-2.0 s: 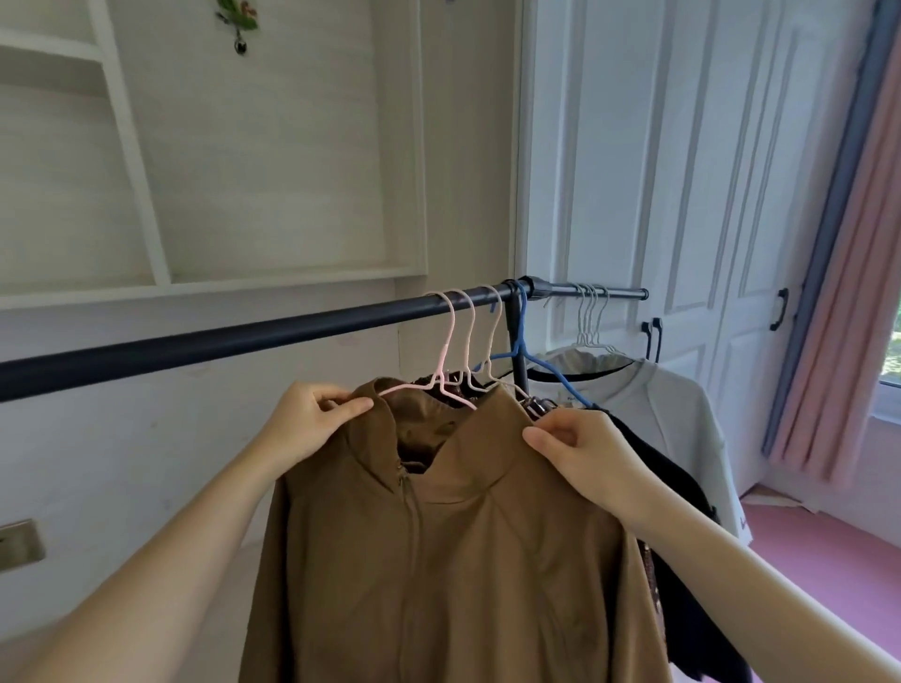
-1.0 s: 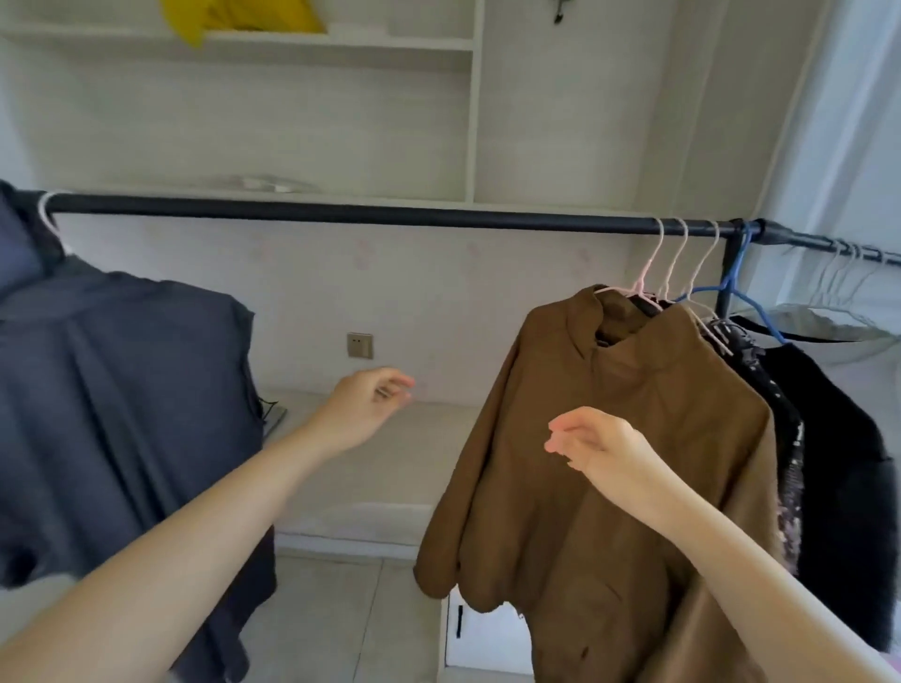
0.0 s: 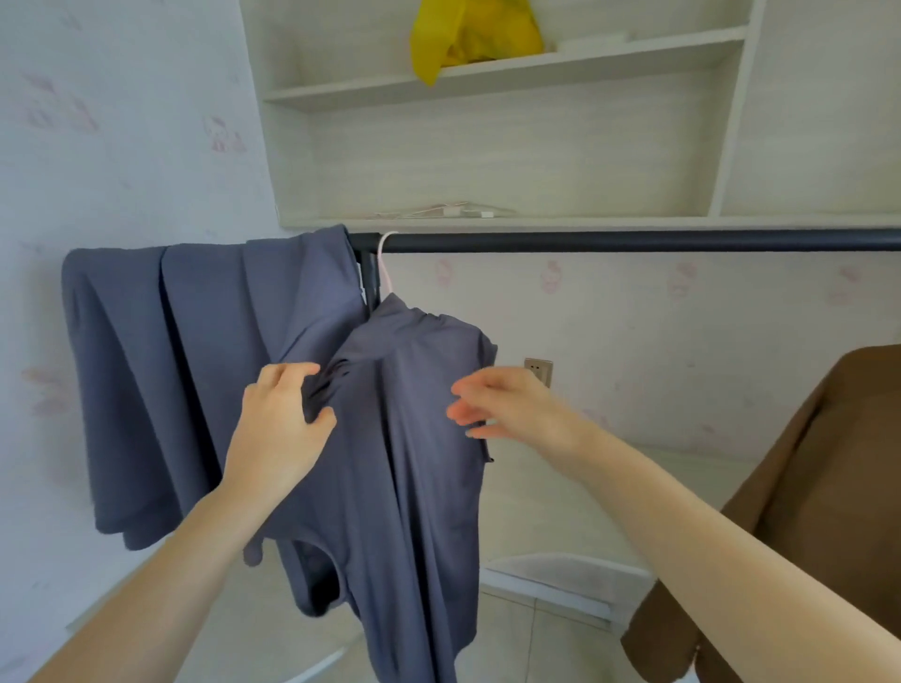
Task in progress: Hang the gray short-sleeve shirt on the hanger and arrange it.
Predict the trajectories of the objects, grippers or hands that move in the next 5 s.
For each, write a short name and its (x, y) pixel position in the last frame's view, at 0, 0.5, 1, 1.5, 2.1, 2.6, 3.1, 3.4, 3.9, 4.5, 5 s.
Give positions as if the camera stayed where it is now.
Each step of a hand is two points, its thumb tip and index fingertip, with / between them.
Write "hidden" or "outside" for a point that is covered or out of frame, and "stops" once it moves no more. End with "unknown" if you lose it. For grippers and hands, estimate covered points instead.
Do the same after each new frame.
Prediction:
gray short-sleeve hooded shirt on pink hanger: (401, 472) (397, 473) (439, 466) (623, 563) outside outside outside outside outside outside outside
left hand: (329, 406)/(319, 368) (355, 421)/(346, 432) (461, 400)/(458, 397) (577, 370)/(582, 340) (839, 445)/(837, 458) (833, 441)/(848, 457) (859, 482)/(892, 497) (768, 426)/(784, 437) (853, 446)/outside (846, 439)/(858, 451) outside
right hand: (463, 389)/(455, 396) (361, 343)/(366, 345) (446, 321)/(440, 316) (694, 404)/(682, 415) outside outside outside outside outside outside outside

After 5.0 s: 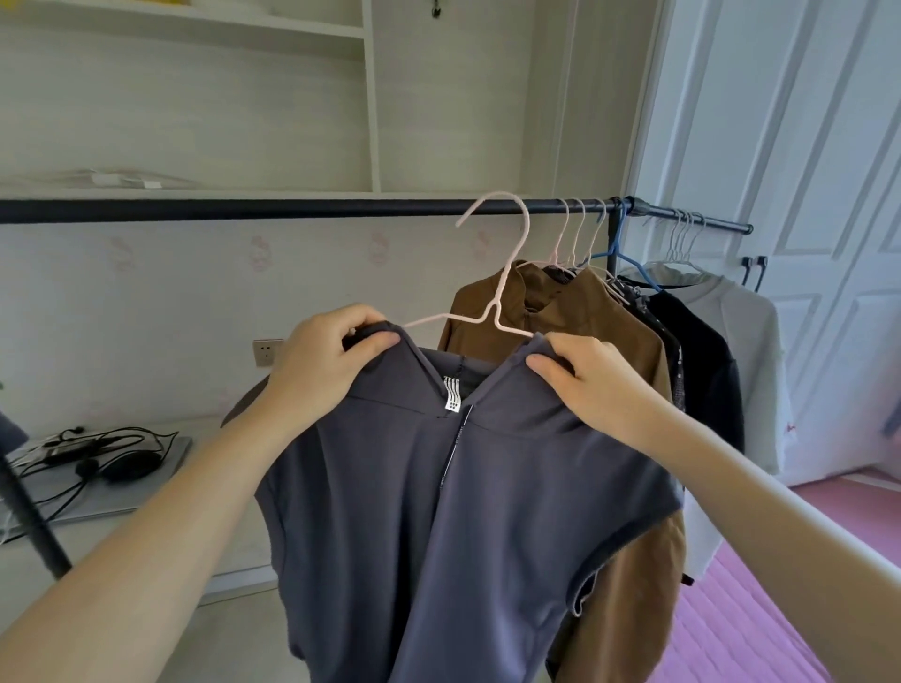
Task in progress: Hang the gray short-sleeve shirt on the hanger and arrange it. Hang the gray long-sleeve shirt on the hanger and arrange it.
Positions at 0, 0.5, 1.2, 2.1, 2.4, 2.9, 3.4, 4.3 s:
gray short-sleeve hooded shirt on pink hanger: (450, 514) (469, 503) (518, 460) (533, 375) (528, 385) (523, 403) (536, 428) (536, 428)
left hand: (393, 331)/(395, 337) (362, 303)/(322, 355) (428, 308)/(423, 327) (465, 263)/(467, 263) (465, 282)/(467, 285) (461, 313)/(471, 308) (343, 384)/(337, 383) outside
right hand: (529, 353)/(531, 374) (554, 347)/(545, 367) (606, 347)/(620, 375) (588, 269)/(588, 285) (577, 283)/(581, 299) (583, 294)/(573, 286) (433, 359)/(418, 359) outside

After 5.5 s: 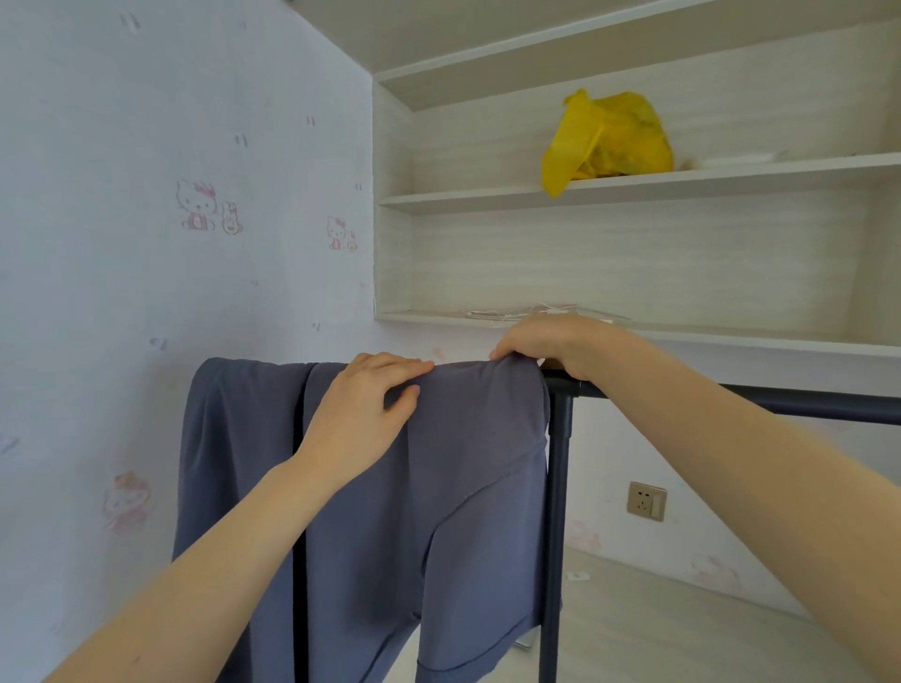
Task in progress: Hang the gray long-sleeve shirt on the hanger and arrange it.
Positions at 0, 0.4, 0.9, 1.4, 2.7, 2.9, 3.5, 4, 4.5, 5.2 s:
gray long-sleeve shirt on light blue hanger: (373, 514) (400, 499) (433, 510) (443, 577) outside outside outside outside outside outside
left hand: (413, 384)/(434, 360) (392, 347)/(395, 320) (349, 279)/(339, 282) (412, 360)/(420, 378) outside outside outside outside outside outside
right hand: (496, 364)/(502, 367) (544, 326)/(518, 291) (618, 338)/(597, 297) (678, 378)/(666, 337) outside outside unknown

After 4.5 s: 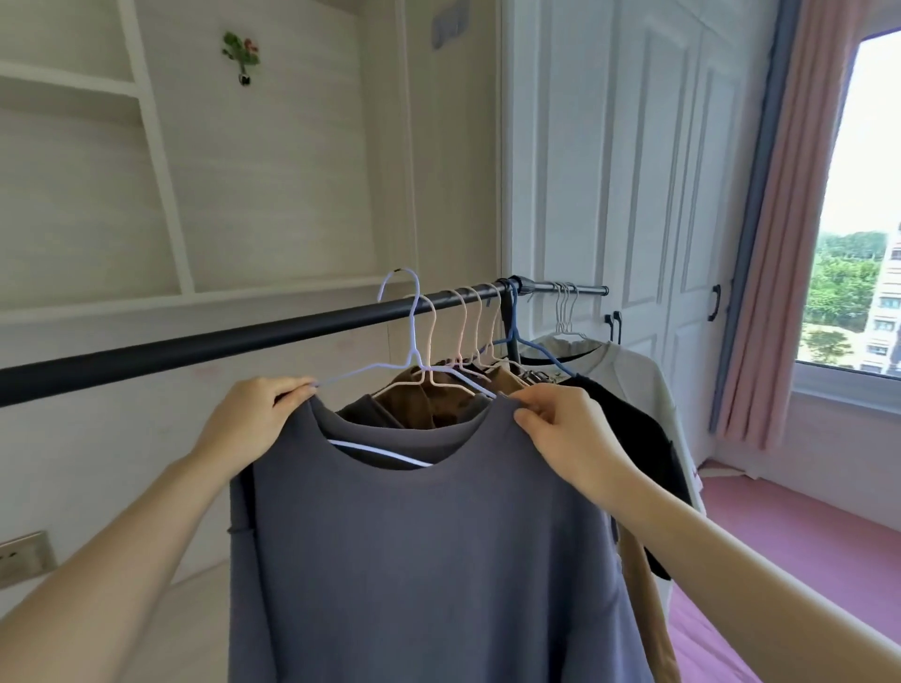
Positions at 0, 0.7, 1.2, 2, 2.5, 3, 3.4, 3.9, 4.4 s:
gray short-sleeve hooded shirt on pink hanger: (401, 411) (401, 411) (401, 411) (507, 515) (472, 547) (412, 550) (328, 612) outside outside
gray long-sleeve shirt on light blue hanger: (422, 570) (414, 578) (450, 568) (533, 577) (551, 596) (555, 628) outside hidden hidden
left hand: (306, 386)/(316, 381) (324, 405)/(328, 401) (373, 402)/(361, 378) (547, 462)/(476, 439) (524, 505)/(480, 446) (495, 542)/(462, 453) outside/(321, 567) unknown
right hand: (522, 408)/(495, 400) (519, 440)/(494, 439) (576, 412)/(553, 403) (555, 452)/(539, 455) (529, 465)/(508, 454) (518, 491)/(481, 456) (404, 578)/(352, 562) outside unknown

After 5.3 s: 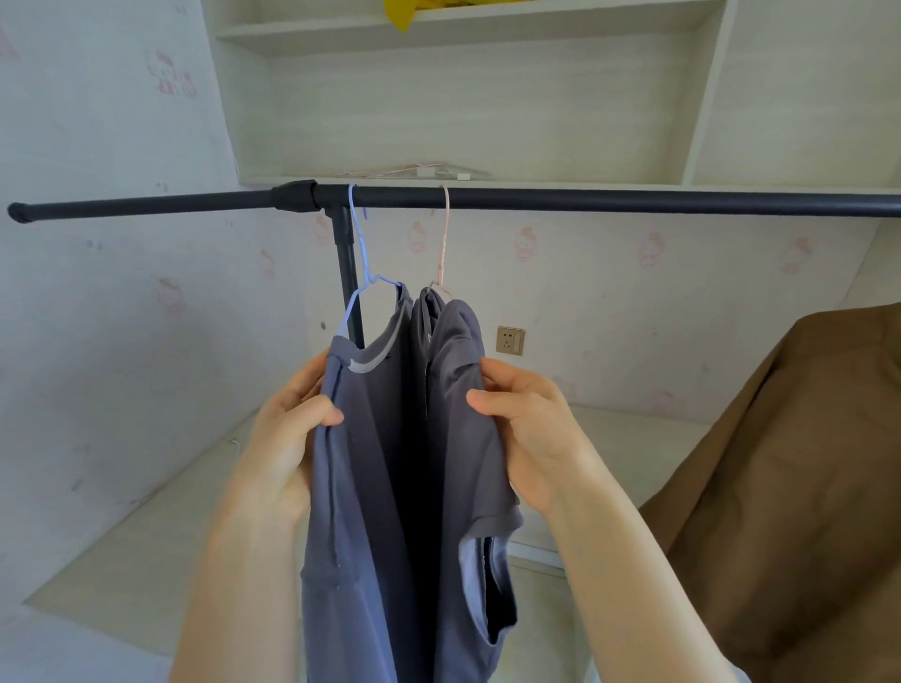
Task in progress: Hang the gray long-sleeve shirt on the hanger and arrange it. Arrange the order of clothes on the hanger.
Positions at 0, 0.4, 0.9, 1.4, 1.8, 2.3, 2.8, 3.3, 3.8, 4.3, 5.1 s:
brown coat on pink hanger: (816, 507) (816, 507) (816, 507) (816, 507) (816, 507) (837, 499) (850, 488) (750, 477) (615, 456) (521, 451) (505, 468)
gray short-sleeve hooded shirt on pink hanger: (465, 472) (453, 482) (431, 465) stops
gray long-sleeve shirt on light blue hanger: (363, 507) (354, 514) (363, 440) stops
black shirt with white logo on pink hanger: outside outside outside outside outside outside outside outside (816, 468) (686, 459) (656, 492)
left hand: (339, 428)/(359, 355) (336, 421)/(347, 353) (466, 340)/(482, 292) outside outside outside outside outside (688, 442)/(741, 347) (565, 444)/(580, 342) (528, 447)/(533, 347)
right hand: (467, 407)/(444, 378) (446, 411)/(442, 374) (618, 376)/(594, 367) outside outside outside outside outside (829, 402)/(810, 349) (701, 414)/(685, 358) (670, 439)/(644, 376)

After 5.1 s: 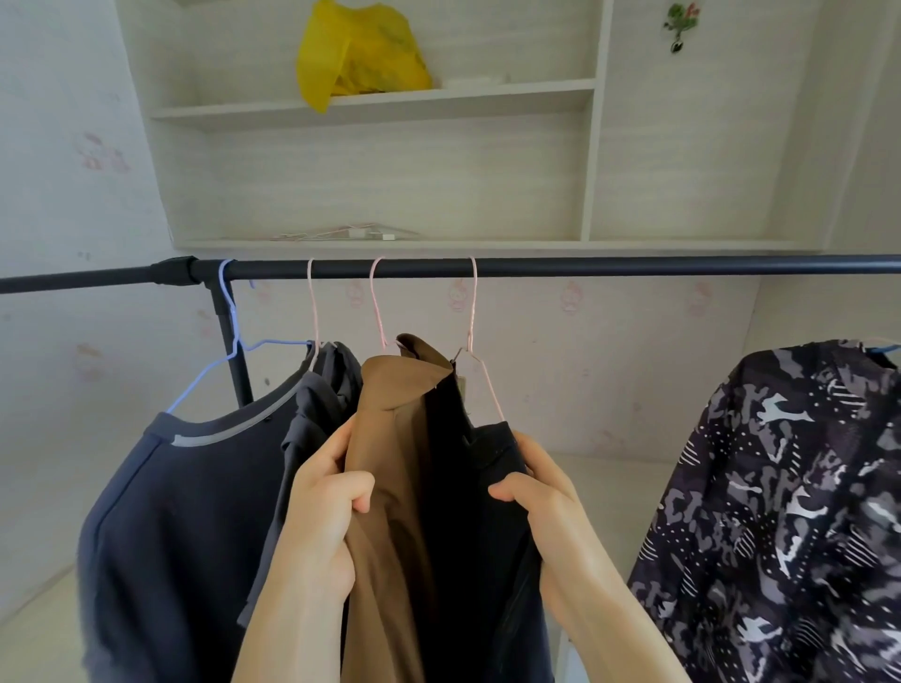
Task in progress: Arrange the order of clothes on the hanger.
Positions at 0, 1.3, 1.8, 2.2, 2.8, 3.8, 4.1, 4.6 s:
brown coat on pink hanger: (390, 528) (368, 516) stops
black shirt with white logo on pink hanger: (483, 549) (354, 518) stops
camouflage jacket on pink hanger: (788, 514) (788, 514) (788, 514) (853, 572) (822, 553) (564, 518) (532, 524) (538, 532)
black top on dark blue hanger: outside outside outside outside outside (781, 541) (728, 549) (724, 561)
left hand: (367, 511)/(380, 409) outside outside outside outside (643, 498)/(655, 436) (585, 506)/(612, 453) (575, 516)/(598, 463)
right hand: (489, 495)/(477, 433) outside outside outside outside (769, 469)/(746, 423) (723, 481)/(700, 435) (719, 496)/(700, 446)

